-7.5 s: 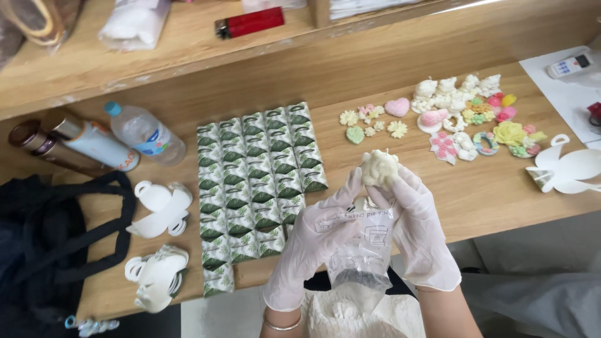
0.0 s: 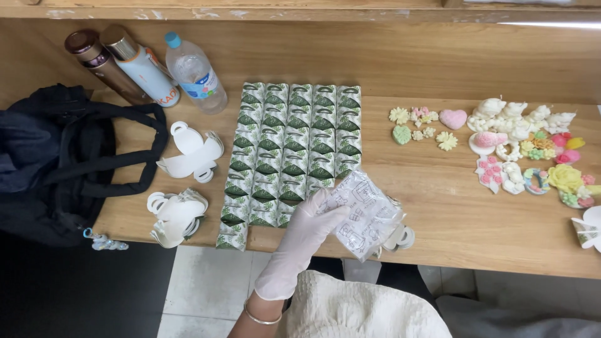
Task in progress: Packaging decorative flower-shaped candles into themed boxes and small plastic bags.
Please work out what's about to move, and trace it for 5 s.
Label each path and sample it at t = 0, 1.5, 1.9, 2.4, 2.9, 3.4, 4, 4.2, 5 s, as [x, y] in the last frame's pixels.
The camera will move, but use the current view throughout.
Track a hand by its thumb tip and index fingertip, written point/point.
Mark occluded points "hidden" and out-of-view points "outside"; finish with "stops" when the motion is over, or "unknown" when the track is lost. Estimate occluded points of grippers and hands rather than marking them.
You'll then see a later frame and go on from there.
small clear plastic bag with printed doodles: [362, 214] hidden [398, 194] [415, 207] [409, 217] [403, 215] [406, 219] [405, 217] [402, 225]
left hand: [346, 210]/[351, 194] [452, 279]/[462, 277] [394, 194]/[376, 158] [400, 214]/[383, 174] [400, 197]/[394, 206] [391, 201]/[362, 145] [402, 223]/[409, 187] [400, 221]/[402, 195] [383, 208]/[378, 205]
right hand: [495, 316]/[488, 323] [462, 152]/[430, 132] [453, 204]/[409, 166] [437, 195]/[440, 188] [498, 180]/[485, 171] [423, 210]/[436, 175] [432, 214]/[431, 202] [433, 214]/[433, 204] [439, 210]/[484, 161]

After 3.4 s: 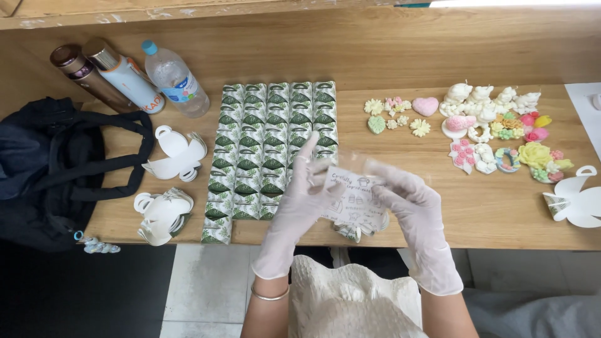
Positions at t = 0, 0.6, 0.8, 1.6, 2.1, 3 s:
small clear plastic bag with printed doodles: [355, 197] [358, 201] [358, 199] [354, 206] [364, 217] [352, 196]
left hand: [342, 185]/[313, 136] [351, 203]/[352, 169] [349, 201]/[347, 177] [337, 192]/[333, 191] [351, 186]/[330, 155] [317, 176]/[326, 172]
right hand: [375, 192]/[383, 160] [384, 196]/[384, 186] [387, 196]/[386, 188] [375, 185]/[403, 137] [376, 194]/[380, 193] [364, 176]/[367, 170]

